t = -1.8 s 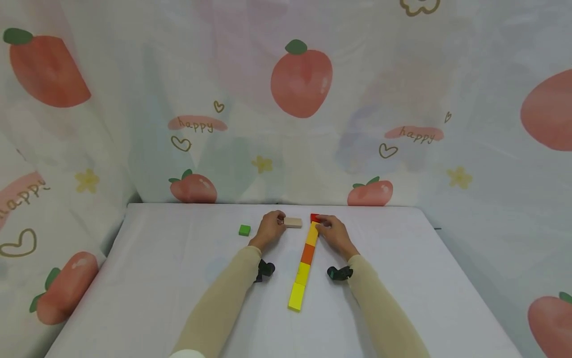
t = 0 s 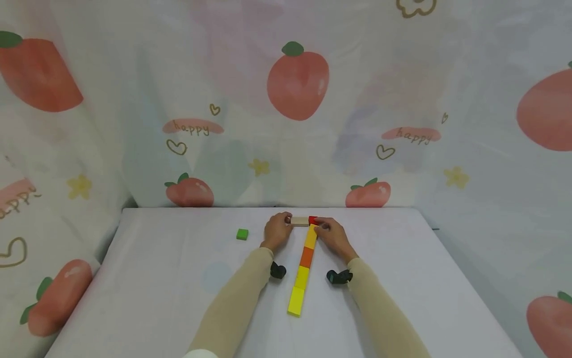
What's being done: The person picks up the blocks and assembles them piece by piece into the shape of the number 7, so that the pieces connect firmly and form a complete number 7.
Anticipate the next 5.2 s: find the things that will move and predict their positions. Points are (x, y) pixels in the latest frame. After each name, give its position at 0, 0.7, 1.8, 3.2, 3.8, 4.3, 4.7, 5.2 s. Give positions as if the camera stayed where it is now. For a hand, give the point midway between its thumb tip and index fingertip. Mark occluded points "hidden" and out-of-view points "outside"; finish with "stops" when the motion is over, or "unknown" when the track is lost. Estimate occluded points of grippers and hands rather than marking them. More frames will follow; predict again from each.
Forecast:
left hand: (302, 221) (302, 220) (300, 220) (289, 220) (276, 237) (266, 253) (264, 261) (264, 266)

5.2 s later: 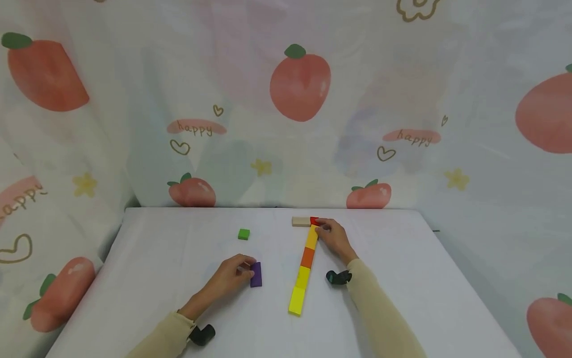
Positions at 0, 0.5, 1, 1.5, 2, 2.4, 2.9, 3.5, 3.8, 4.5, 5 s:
purple rectangular block: (256, 274) (255, 275) (256, 281) (255, 284) (256, 285) (257, 280) (261, 266) (265, 257) (265, 255) (270, 244) (275, 239)
left hand: (265, 266) (265, 271) (269, 278) (264, 280) (263, 283) (263, 278) (267, 265) (272, 257) (272, 255) (277, 244) (281, 239)

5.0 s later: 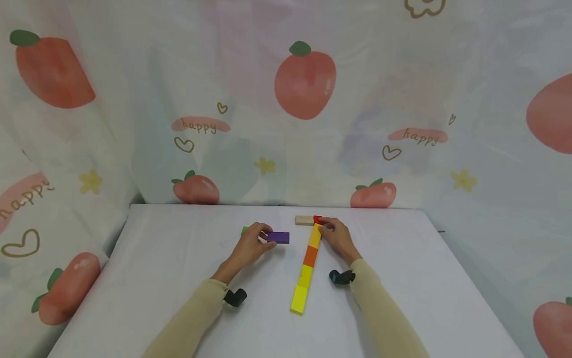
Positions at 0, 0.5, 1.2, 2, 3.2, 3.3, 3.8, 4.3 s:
purple rectangular block: (278, 238) (279, 233) (280, 229) (280, 222) (282, 220) stops
left hand: (284, 237) (285, 233) (286, 228) (285, 223) (288, 220) stops

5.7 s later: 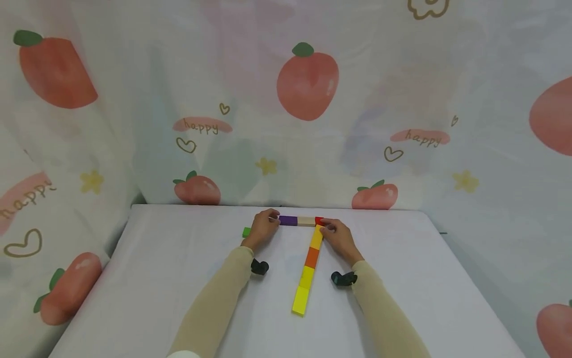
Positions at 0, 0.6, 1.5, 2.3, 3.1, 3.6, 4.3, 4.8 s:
left hand: (289, 217) (289, 215) (285, 219) (274, 225) (267, 235) (261, 240) (256, 232) (257, 230)

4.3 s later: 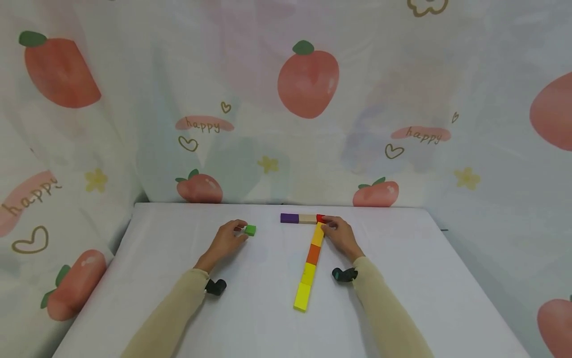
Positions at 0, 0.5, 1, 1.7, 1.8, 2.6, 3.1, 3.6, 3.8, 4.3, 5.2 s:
small green block: (250, 230) (250, 230) (250, 231) (255, 228) (256, 227) (265, 222) (267, 219) (273, 218) stops
left hand: (258, 230) (259, 228) (261, 230) (266, 226) (267, 227) (276, 223) (278, 219) (282, 217) stops

